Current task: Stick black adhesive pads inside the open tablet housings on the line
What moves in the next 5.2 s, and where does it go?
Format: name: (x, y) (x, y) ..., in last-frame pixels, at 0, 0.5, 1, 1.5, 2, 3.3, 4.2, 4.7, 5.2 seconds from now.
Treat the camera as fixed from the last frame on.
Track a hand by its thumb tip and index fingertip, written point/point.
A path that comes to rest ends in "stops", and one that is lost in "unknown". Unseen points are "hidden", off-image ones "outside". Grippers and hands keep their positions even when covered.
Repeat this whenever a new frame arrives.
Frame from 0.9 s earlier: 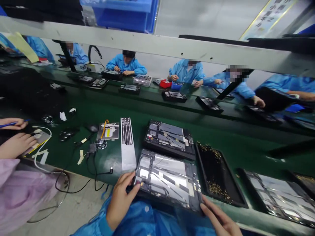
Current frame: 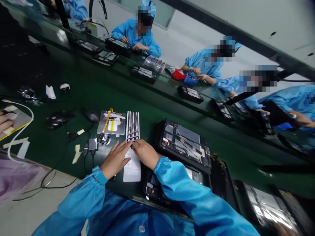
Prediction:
small black adhesive pad: (132, 145) (158, 149) (173, 197) (172, 197) (177, 200) hidden hidden hidden hidden
small black adhesive pad: hidden hidden hidden hidden hidden hidden (169, 161) (200, 211) (197, 209)
left hand: (128, 157)/(133, 142) (132, 155)/(135, 143) (162, 205)/(170, 201) (163, 204)/(169, 201) (171, 199)/(172, 201) (154, 184)/(159, 176) (138, 157)/(139, 146) (192, 219)/(197, 217) (190, 214)/(195, 214)
right hand: (135, 148)/(133, 148) (159, 151)/(157, 154) (177, 204)/(175, 206) (175, 201)/(172, 202) (181, 208)/(179, 203) (172, 202)/(168, 191) (169, 163)/(168, 166) (205, 216)/(203, 217) (201, 212)/(197, 213)

